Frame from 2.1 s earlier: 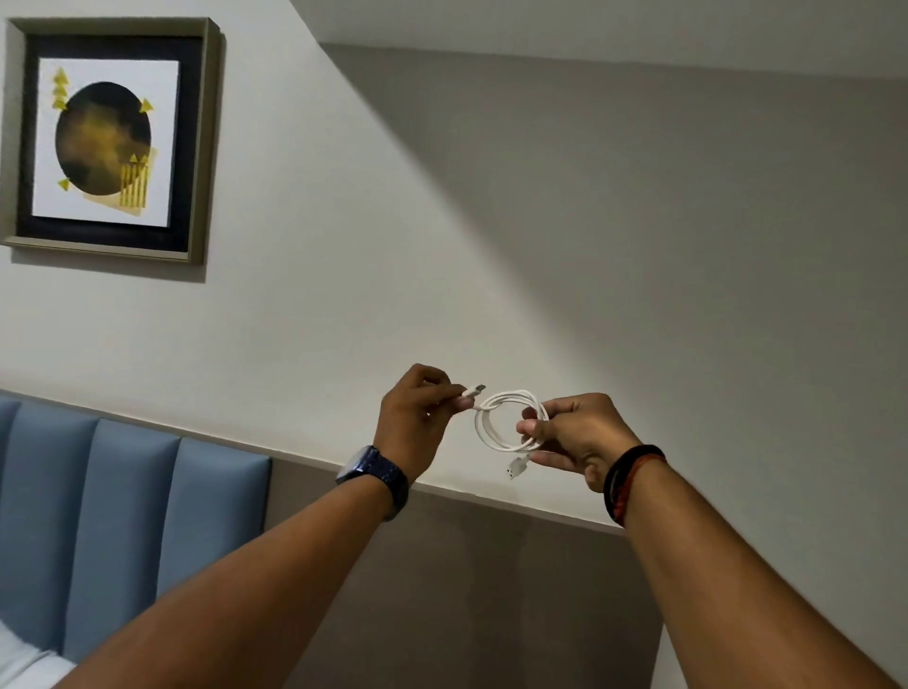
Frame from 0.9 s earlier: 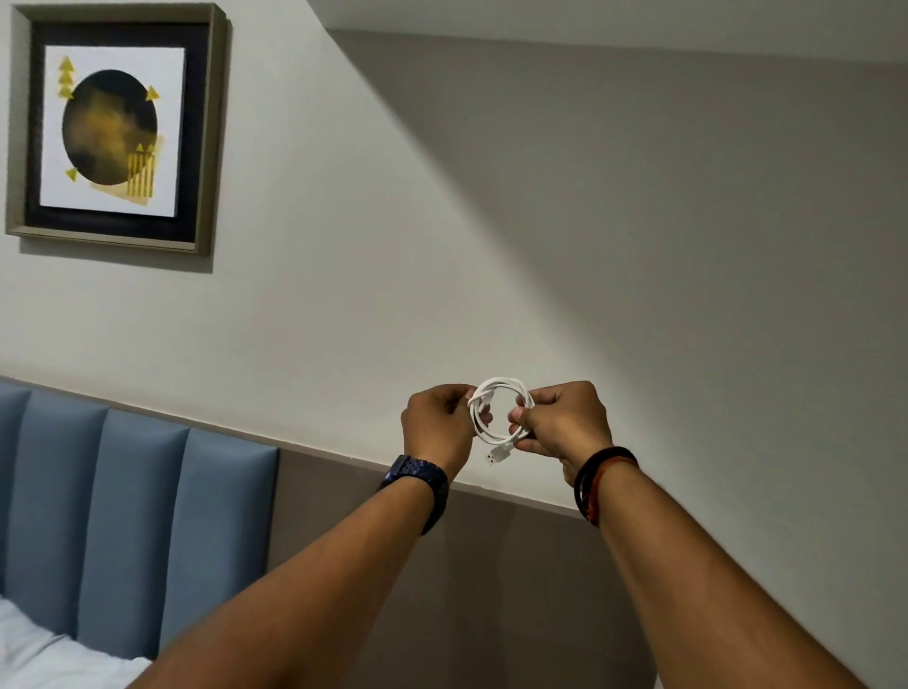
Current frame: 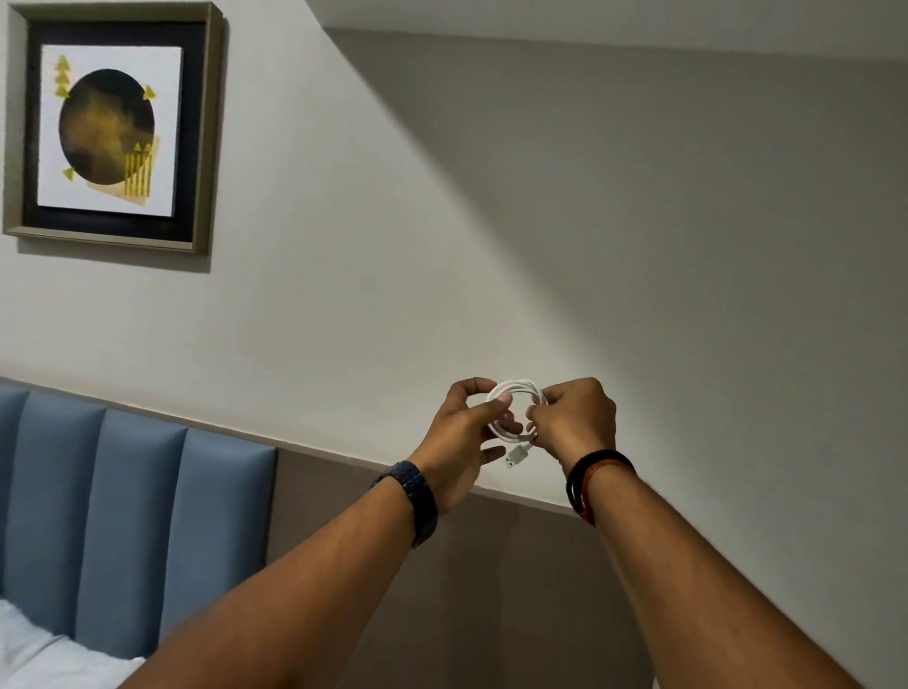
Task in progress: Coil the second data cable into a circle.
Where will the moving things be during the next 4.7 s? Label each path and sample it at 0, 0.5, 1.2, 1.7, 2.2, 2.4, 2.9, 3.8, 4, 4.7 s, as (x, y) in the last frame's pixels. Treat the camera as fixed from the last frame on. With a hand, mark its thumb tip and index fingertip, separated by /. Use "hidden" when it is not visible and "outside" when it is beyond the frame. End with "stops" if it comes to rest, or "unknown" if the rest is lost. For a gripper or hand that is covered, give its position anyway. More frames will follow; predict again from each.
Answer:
coiled white data cable: (516, 412) (506, 422) (493, 420) (503, 422) (507, 424) (510, 427) (512, 431) (495, 426) (499, 420) (492, 427)
left hand: (513, 401)/(501, 389) (482, 425)/(476, 418) (454, 399)/(451, 390) (481, 419)/(479, 410) (490, 419)/(484, 410) (491, 425)/(487, 416) (495, 436)/(488, 426) (479, 431)/(477, 421) (479, 425)/(477, 416) (467, 429)/(467, 420)
right hand: (536, 411)/(527, 415) (530, 425)/(520, 425) (503, 420)/(494, 411) (509, 424)/(502, 416) (529, 428)/(514, 413) (531, 426)/(518, 414) (527, 435)/(524, 403) (484, 453)/(484, 430) (489, 435)/(492, 428) (557, 422)/(536, 433)

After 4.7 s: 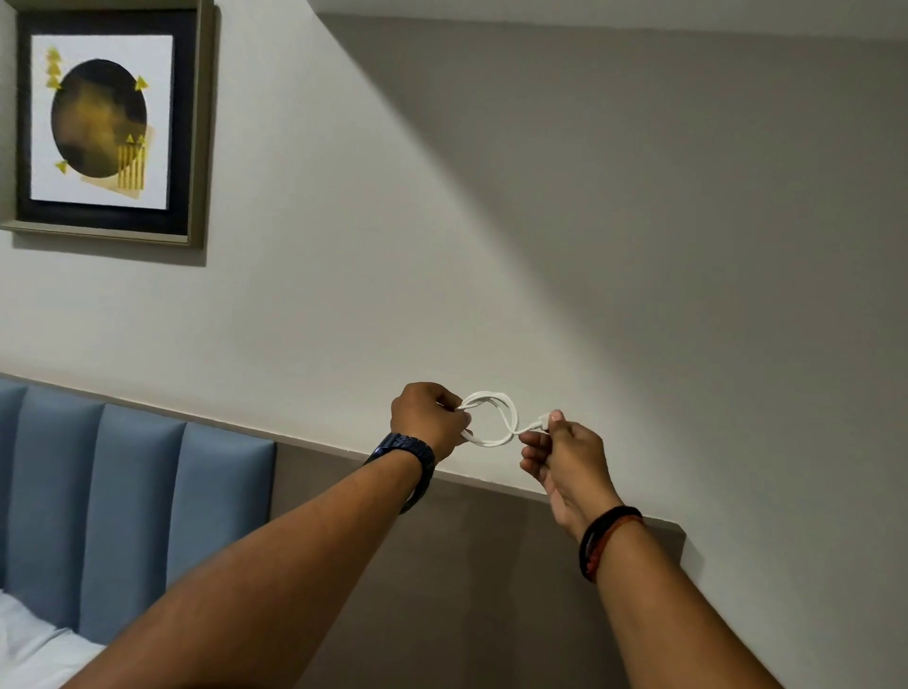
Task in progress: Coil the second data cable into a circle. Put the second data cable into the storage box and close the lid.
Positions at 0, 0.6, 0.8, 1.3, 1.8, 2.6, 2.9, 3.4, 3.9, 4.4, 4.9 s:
coiled white data cable: (490, 419) (503, 429) (508, 427) (505, 433) (498, 438) (496, 452) (505, 450) (509, 500) outside outside outside
left hand: (465, 421)/(464, 413) (477, 425)/(478, 418) (482, 420)/(481, 414) (479, 421)/(480, 415) (469, 427)/(473, 422) (473, 446)/(470, 439) (485, 445)/(481, 439) (493, 491)/(488, 481) outside outside outside
right hand: (556, 414)/(535, 425) (524, 410)/(525, 434) (504, 424)/(505, 440) (512, 427)/(500, 434) (502, 460)/(516, 437) (534, 460)/(527, 466) (548, 454)/(536, 451) (518, 502)/(531, 490) outside outside outside

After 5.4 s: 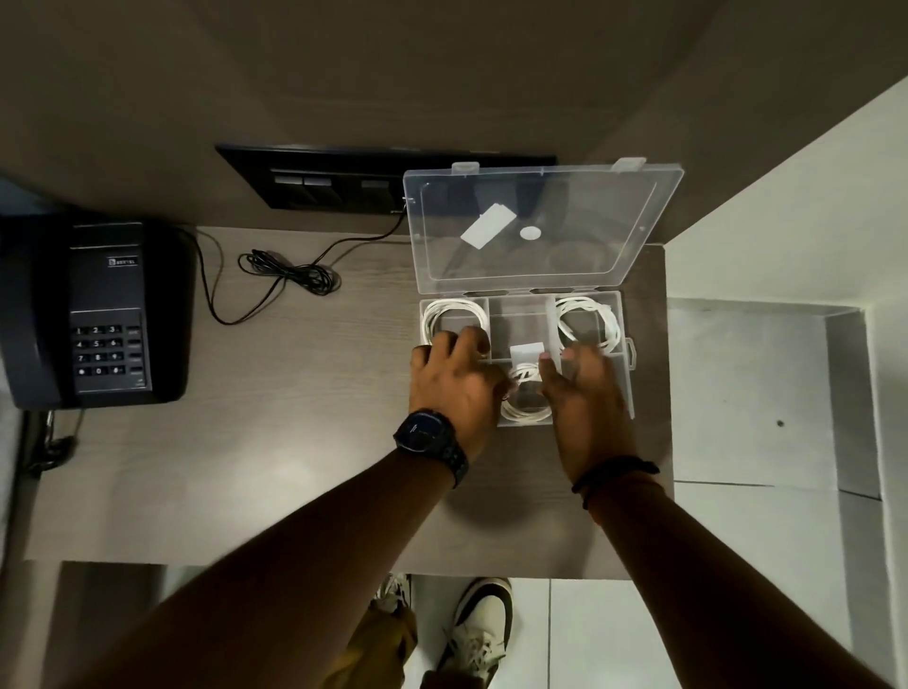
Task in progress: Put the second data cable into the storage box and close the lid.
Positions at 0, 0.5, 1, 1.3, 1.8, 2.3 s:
clear plastic storage box lid: (533, 229) (533, 229) (535, 229) (535, 235) (530, 365) (529, 346)
left hand: (506, 386)/(498, 382) (506, 390)/(499, 381) (467, 227)/(421, 145) (442, 220)/(435, 169) (469, 467)/(480, 392) (475, 409)/(473, 374)
right hand: (539, 370)/(543, 359) (550, 389)/(549, 382) (583, 238)/(649, 158) (622, 257)/(646, 165) (583, 457)/(576, 387) (597, 435)/(587, 391)

